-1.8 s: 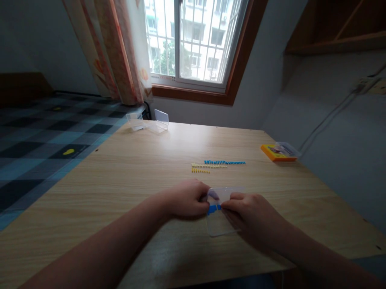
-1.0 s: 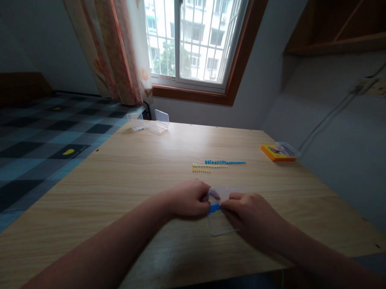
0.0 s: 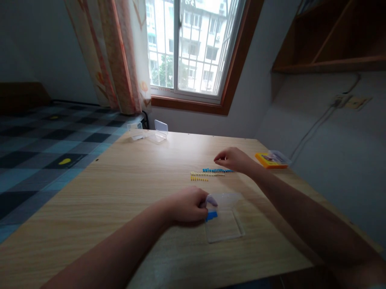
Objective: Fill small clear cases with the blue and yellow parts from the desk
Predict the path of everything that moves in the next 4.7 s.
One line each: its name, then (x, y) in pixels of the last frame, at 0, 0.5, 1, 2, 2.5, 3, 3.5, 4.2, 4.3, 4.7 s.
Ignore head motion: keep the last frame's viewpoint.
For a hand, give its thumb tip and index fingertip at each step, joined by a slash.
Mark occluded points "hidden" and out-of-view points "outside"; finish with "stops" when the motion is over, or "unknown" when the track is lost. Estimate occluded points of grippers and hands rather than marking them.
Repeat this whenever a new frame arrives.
small blue part: (208, 170) (208, 169) (207, 168) (222, 224) (216, 222) (213, 219) (212, 219) stops
left hand: (206, 214)/(202, 216) (206, 216)/(202, 217) (206, 216)/(206, 218) (206, 214)/(207, 217) (208, 214)/(207, 217) (207, 213)/(209, 217) (207, 213)/(205, 216) (208, 213)/(208, 216) (211, 213)/(214, 214) (208, 213)/(216, 211)
right hand: (217, 162)/(215, 163) (209, 164)/(209, 165) (208, 164)/(210, 165) (229, 224)/(230, 232) (223, 224)/(221, 229) (221, 224)/(222, 229) (221, 224)/(222, 229) (227, 224)/(224, 226) (240, 203)/(234, 204) (225, 167)/(221, 166)

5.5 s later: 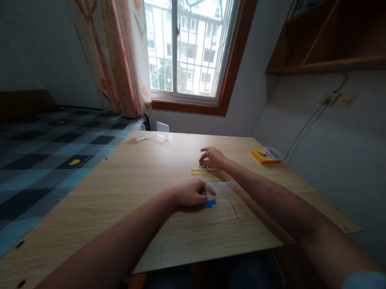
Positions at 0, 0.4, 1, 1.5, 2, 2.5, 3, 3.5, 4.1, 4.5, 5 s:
small blue part: (204, 165) (201, 165) (230, 203) (222, 208) (216, 205) (214, 206) (214, 205) (213, 204) hidden hidden hidden
left hand: (209, 202)/(213, 203) (208, 201)/(212, 204) (208, 201)/(215, 204) (207, 201)/(214, 203) (207, 200)/(215, 203) (208, 201)/(214, 203) (208, 200)/(214, 203) (207, 200)/(214, 201) (209, 200)/(215, 200) (209, 198)/(215, 197) (209, 196)/(215, 195)
right hand: (202, 162)/(200, 162) (199, 162)/(200, 163) (232, 202)/(230, 205) (225, 209)/(223, 211) (222, 208)/(224, 213) (221, 209)/(223, 214) (221, 209)/(226, 215) (230, 198)/(231, 203) (242, 157)/(244, 156) (247, 160)/(243, 159) (244, 161)/(239, 158)

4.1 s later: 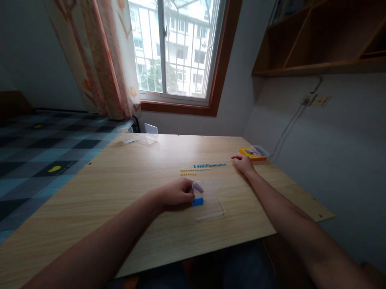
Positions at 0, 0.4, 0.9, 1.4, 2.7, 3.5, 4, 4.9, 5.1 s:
small blue part: hidden hidden hidden (216, 166) (212, 210) (208, 209) (205, 205) stops
right hand: (231, 156)/(232, 156) (235, 159)/(232, 158) (232, 160)/(228, 157) (217, 165)/(214, 162) (217, 212)/(212, 214) (215, 210)/(210, 215) (211, 206)/(209, 211) (212, 207)/(210, 212) (217, 202)/(213, 205)

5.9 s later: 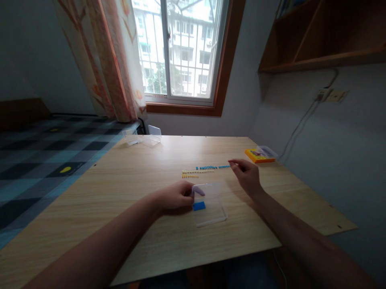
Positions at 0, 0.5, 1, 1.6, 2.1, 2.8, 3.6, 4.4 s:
small blue part: (197, 168) (197, 168) (197, 168) (197, 168) (197, 168) (197, 168) (196, 168) (202, 158)
right hand: (231, 163)/(228, 163) (228, 164)/(226, 164) (229, 163)/(226, 163) (229, 163)/(225, 164) (227, 167)/(223, 168) (209, 164)/(207, 164) (194, 166)/(196, 166) (203, 158)/(202, 158)

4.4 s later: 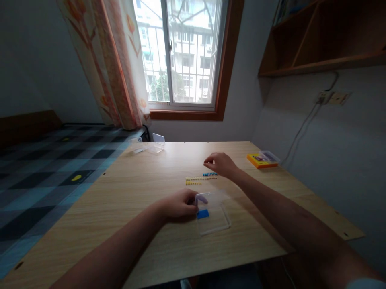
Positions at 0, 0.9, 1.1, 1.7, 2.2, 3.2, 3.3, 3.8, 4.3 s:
small blue part: (204, 165) (214, 214) (214, 213) (213, 213) (212, 211) stops
right hand: (206, 164)/(205, 165) (221, 217)/(220, 222) (220, 215)/(218, 221) (219, 217)/(223, 225) (216, 213)/(214, 218) (215, 168)/(213, 169) (210, 169)/(208, 169) (206, 174)/(206, 175) (205, 175)/(204, 175)

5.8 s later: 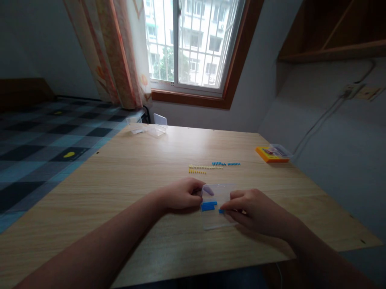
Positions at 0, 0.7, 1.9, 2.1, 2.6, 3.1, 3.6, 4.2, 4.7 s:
small blue part: (221, 212) (219, 208) (223, 211) (223, 211) (219, 204) stops
right hand: (227, 212)/(220, 215) (226, 210)/(225, 217) (229, 211)/(232, 218) (229, 212)/(238, 220) (225, 206)/(228, 214) (225, 206)/(226, 214) (255, 188)/(244, 195) (232, 165)/(226, 160) (239, 153)/(231, 148)

